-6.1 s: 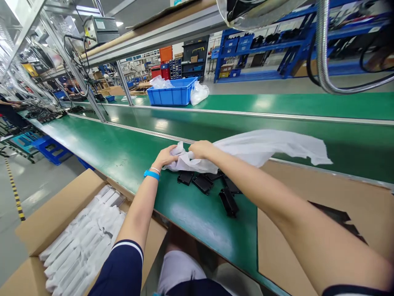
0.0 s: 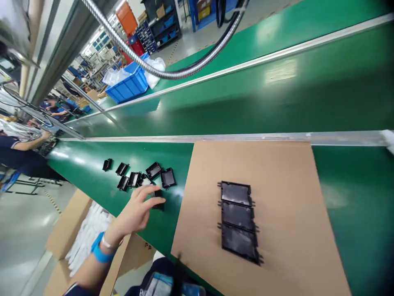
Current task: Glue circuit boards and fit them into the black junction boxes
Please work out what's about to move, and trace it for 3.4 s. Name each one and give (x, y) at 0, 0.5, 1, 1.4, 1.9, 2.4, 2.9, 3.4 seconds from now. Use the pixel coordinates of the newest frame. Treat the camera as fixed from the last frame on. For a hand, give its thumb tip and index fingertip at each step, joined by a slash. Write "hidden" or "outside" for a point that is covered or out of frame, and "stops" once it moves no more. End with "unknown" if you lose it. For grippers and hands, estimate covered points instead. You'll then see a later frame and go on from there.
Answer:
black junction box shell: (159, 199) (155, 207) (142, 222) (140, 223) (202, 148) (229, 151) stops
black junction box shell: (167, 178) (167, 178) (167, 178) (165, 180) (227, 161) (227, 170) (242, 176) (242, 176)
left hand: (144, 209)/(161, 203) (150, 206)/(152, 202) (147, 211)/(151, 204) (145, 212)/(150, 210) (201, 141)/(200, 141) (239, 143)/(233, 143) (234, 144)/(229, 143) (231, 145)/(226, 144)

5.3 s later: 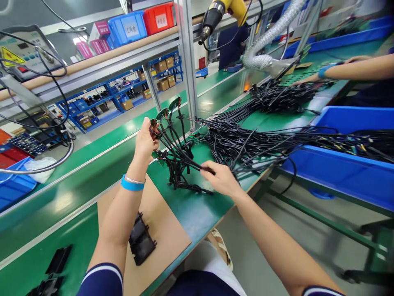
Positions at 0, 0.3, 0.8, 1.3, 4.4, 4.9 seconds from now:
bundle of black cables with circuit boards: (182, 152) (187, 157) (197, 172) (196, 171) (174, 133) (54, 168)
left hand: (144, 114)/(158, 126) (152, 122)/(163, 132) (181, 133)/(186, 145) (182, 135)/(184, 145) (223, 237)/(189, 147) (117, 228)/(128, 190)
right hand: (200, 170)/(201, 173) (224, 169)/(227, 174) (189, 160)/(200, 157) (199, 153)/(204, 153) unknown

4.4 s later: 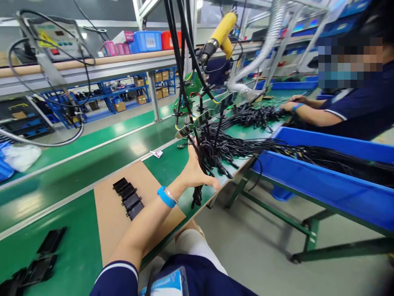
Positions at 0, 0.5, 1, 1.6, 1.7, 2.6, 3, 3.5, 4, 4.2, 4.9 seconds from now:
bundle of black cables with circuit boards: (194, 111) (121, 116) (132, 211) hidden hidden hidden hidden hidden hidden hidden hidden
round green circuit board with cable: hidden hidden hidden (140, 189) (138, 187) (129, 189) (125, 189) (130, 191) (126, 190) (124, 188) (123, 187)
left hand: (219, 186)/(193, 133) (142, 180)/(146, 159) (78, 258)/(93, 236) (111, 208)/(115, 216) (116, 194)/(122, 204) (123, 196)/(122, 199) (117, 197)/(115, 199) (110, 214)/(106, 214) (109, 238)/(105, 229) (96, 229)/(98, 222) (85, 215)/(91, 217)

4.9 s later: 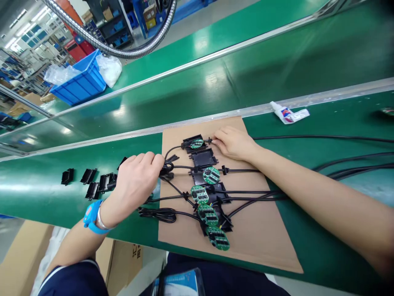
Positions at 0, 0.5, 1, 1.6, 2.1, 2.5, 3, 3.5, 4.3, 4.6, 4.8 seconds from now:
round green circuit board with cable: (211, 175) (211, 175) (203, 159) stops
round green circuit board with cable: (199, 194) (199, 194) (199, 194) (201, 200) (205, 176) (205, 173) (201, 177) stops
round green circuit board with cable: (207, 215) (207, 215) (207, 215) (207, 215) (207, 215) (207, 215) (207, 215) (216, 218) (212, 198) (205, 197) (206, 198)
left hand: (147, 167)/(153, 172) (161, 162)/(159, 156) (168, 166)/(157, 160) (202, 214)/(193, 200) (183, 178)/(188, 173) (160, 171)/(163, 169) (163, 173)/(172, 169) (213, 235)/(206, 204) (197, 201)/(197, 197) (190, 199)/(190, 195) (191, 206)/(191, 199)
right hand: (213, 141)/(213, 142) (219, 147)/(222, 145) (229, 152)/(228, 156) (206, 201)/(208, 202) (228, 172)/(235, 178) (229, 174)/(232, 180) (230, 176)/(223, 174) (216, 218)/(222, 220) (231, 193)/(226, 187) (225, 193)/(220, 189) (232, 201)/(224, 193)

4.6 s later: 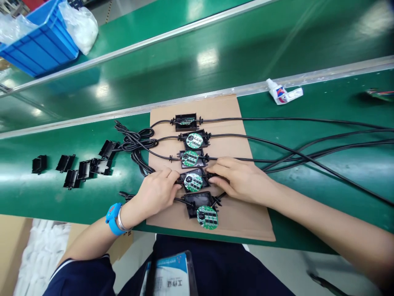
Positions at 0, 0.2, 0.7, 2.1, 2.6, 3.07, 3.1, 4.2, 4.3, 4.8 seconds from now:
round green circuit board with cable: (207, 217) (207, 217) (206, 215) (200, 208) stops
white glue tube: (283, 93) (283, 93) (283, 93) (207, 144) (196, 157) (191, 155) (192, 154) (206, 153) (220, 138) (201, 106)
left hand: (177, 184)/(177, 180) (178, 191)/(179, 184) (173, 218)/(172, 219) (212, 158)/(208, 156) (205, 165)/(195, 170) (194, 158)/(193, 161) (193, 158)/(193, 161) (204, 162)/(213, 166) (211, 166)/(212, 170) (185, 146)/(189, 133)
right hand: (212, 176)/(207, 173) (219, 184)/(211, 176) (228, 199)/(236, 207) (217, 143)/(221, 143) (198, 163)/(209, 173) (201, 177)/(199, 172) (201, 175)/(200, 176) (206, 161)/(200, 151) (212, 145)/(209, 137) (186, 107)/(197, 110)

